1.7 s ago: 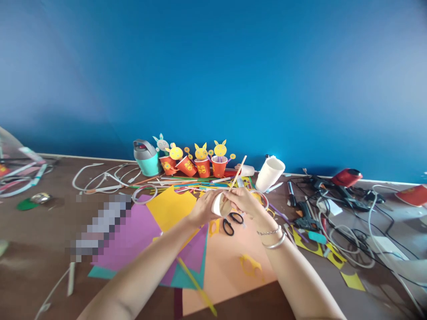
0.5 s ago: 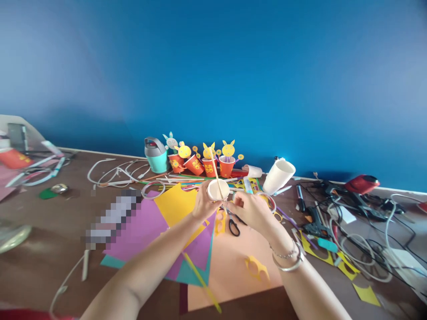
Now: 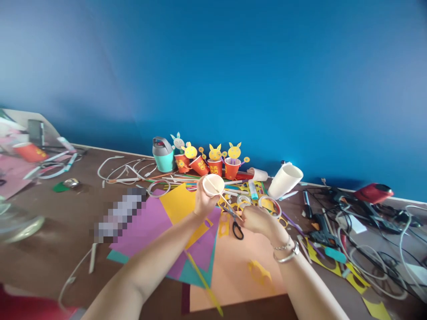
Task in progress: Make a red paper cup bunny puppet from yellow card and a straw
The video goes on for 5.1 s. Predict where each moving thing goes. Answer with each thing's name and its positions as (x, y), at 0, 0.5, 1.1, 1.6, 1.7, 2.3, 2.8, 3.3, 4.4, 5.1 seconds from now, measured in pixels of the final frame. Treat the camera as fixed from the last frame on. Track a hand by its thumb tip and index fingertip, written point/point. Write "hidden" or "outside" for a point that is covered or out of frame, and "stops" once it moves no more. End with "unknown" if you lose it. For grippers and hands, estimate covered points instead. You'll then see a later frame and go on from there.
white paper cup: (212, 187) (210, 185) (221, 188) (226, 194) stops
thin wooden stick: (229, 206) (234, 197) (236, 190) (228, 197) (228, 197) (228, 196) (227, 197) (225, 205) stops
left hand: (221, 192)/(207, 178) (218, 187)/(207, 177) (228, 196)/(220, 183) (233, 204)/(227, 188) stops
right hand: (239, 218)/(246, 224) (237, 201)/(233, 204) (236, 197)/(235, 189) (232, 201)/(233, 204) (233, 201)/(233, 204) (231, 202)/(232, 204) (233, 204)/(232, 205) (236, 209)/(235, 211) (237, 208)/(237, 212) (238, 207)/(234, 210)

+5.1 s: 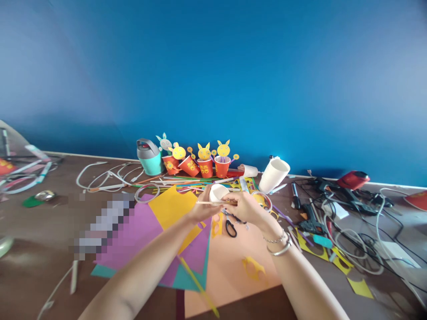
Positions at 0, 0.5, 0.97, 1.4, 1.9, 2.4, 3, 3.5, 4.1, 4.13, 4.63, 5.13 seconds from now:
white paper cup: (218, 195) (219, 196) (217, 193) (215, 191) (215, 192) (213, 188) (213, 188) (213, 189) (201, 184) (201, 183) (205, 184) (205, 184)
thin wooden stick: (216, 204) (219, 205) (218, 204) (228, 197) (270, 176) (249, 196) (244, 203) (246, 195) (225, 214) (227, 223) (201, 246) (201, 246)
black-handled scissors: (231, 222) (231, 222) (231, 222) (231, 222) (231, 222) (231, 222) (231, 222) (231, 222) (231, 222) (231, 222) (230, 222) (232, 212)
right hand: (228, 205)/(224, 209) (231, 207)/(227, 209) (232, 204)/(225, 206) (226, 199)/(223, 194) (257, 179)/(250, 179) (232, 189)/(228, 194) (227, 195)/(222, 196) (230, 189)/(225, 192) (232, 216)/(221, 220) (232, 219)/(220, 222) (235, 213)/(226, 204) (239, 204)/(231, 188)

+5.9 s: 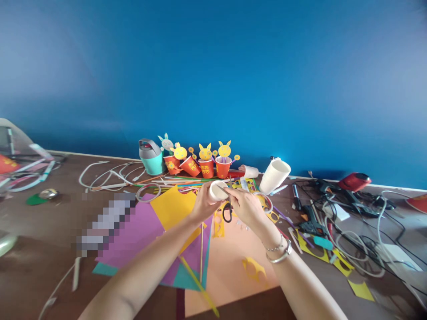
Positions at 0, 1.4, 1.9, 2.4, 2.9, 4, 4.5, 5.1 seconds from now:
white paper cup: (218, 191) (202, 183) (199, 182) (203, 183) (211, 187) stops
thin wooden stick: (202, 247) (203, 246) (229, 209) (230, 210) (231, 211) (232, 214) (234, 217) (238, 217)
black-handled scissors: (228, 206) (233, 224) stops
left hand: (223, 200)/(215, 184) (210, 185)/(200, 180) (207, 184)/(198, 179) (210, 186)/(201, 180) (216, 194)/(208, 184) stops
right hand: (232, 195)/(222, 189) (215, 224)/(209, 227) (235, 213)/(229, 213) (230, 206)/(224, 207) (226, 203)/(223, 203) (222, 203)/(218, 205) (217, 198)/(218, 205) (219, 198)/(220, 205)

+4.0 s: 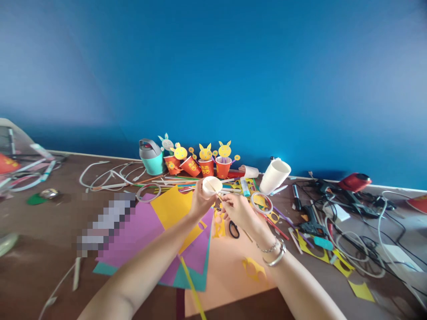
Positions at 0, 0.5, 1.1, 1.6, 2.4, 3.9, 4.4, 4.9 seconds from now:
white paper cup: (211, 187) (210, 186) (210, 186) (210, 186) (202, 183) (216, 191) stops
thin wooden stick: (232, 214) (234, 217) (238, 217) (240, 214) (239, 245) (213, 256) stops
black-handled scissors: (234, 225) (234, 225) (234, 225) (234, 225) hidden (224, 205) stops
left hand: (215, 194)/(208, 181) (214, 193)/(208, 182) (215, 192)/(208, 182) (216, 192)/(209, 182) (209, 185)/(199, 178) (222, 199)/(216, 184) stops
right hand: (222, 203)/(219, 206) (217, 198)/(219, 205) (219, 198)/(220, 205) (220, 198)/(220, 204) (225, 220)/(225, 227) (230, 195)/(222, 189) stops

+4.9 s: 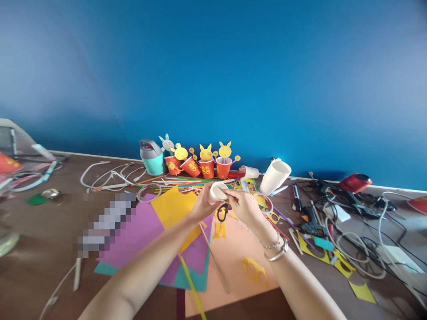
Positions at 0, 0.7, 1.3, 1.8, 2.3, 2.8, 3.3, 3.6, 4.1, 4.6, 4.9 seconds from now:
white paper cup: (218, 193) (207, 186) (205, 184) (207, 185) (210, 187) (213, 188) (213, 188) (214, 189) (214, 189) (221, 200) (219, 195)
thin wooden stick: (213, 256) (213, 256) (217, 252) (241, 214) (238, 211) (241, 212) (239, 212) (237, 214) (236, 214) (231, 205) (228, 199)
black-handled scissors: (224, 206) (232, 211) (236, 220) stops
left hand: (224, 201)/(217, 184) (213, 190)/(205, 180) stops
right hand: (231, 196)/(222, 192) (236, 198)/(226, 196) (218, 245)/(216, 246) (235, 211)/(236, 213) (234, 206)/(236, 210) (235, 207)/(236, 209) (233, 206)/(236, 210) (232, 206)/(235, 211) (233, 206)/(234, 211) (230, 202)/(231, 208) (234, 191)/(238, 200)

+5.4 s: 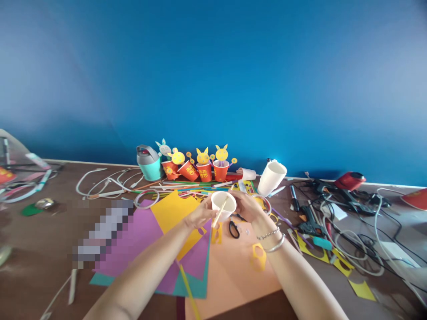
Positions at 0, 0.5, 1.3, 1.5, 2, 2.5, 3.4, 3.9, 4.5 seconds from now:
white paper cup: (223, 205) (214, 212) (210, 200) (214, 199) (216, 198) (217, 199) (219, 202) (220, 203) (217, 200)
thin wooden stick: (224, 204) (226, 199) (228, 191) (229, 192) (229, 192) (227, 194) (225, 199) stops
left hand: (220, 214)/(226, 199) (203, 215)/(223, 206) (208, 188)/(222, 195) (208, 188)/(222, 196) (213, 192)/(221, 195) (214, 193)/(221, 195) (217, 198)/(221, 195) (218, 199)/(221, 197) (216, 196)/(222, 194)

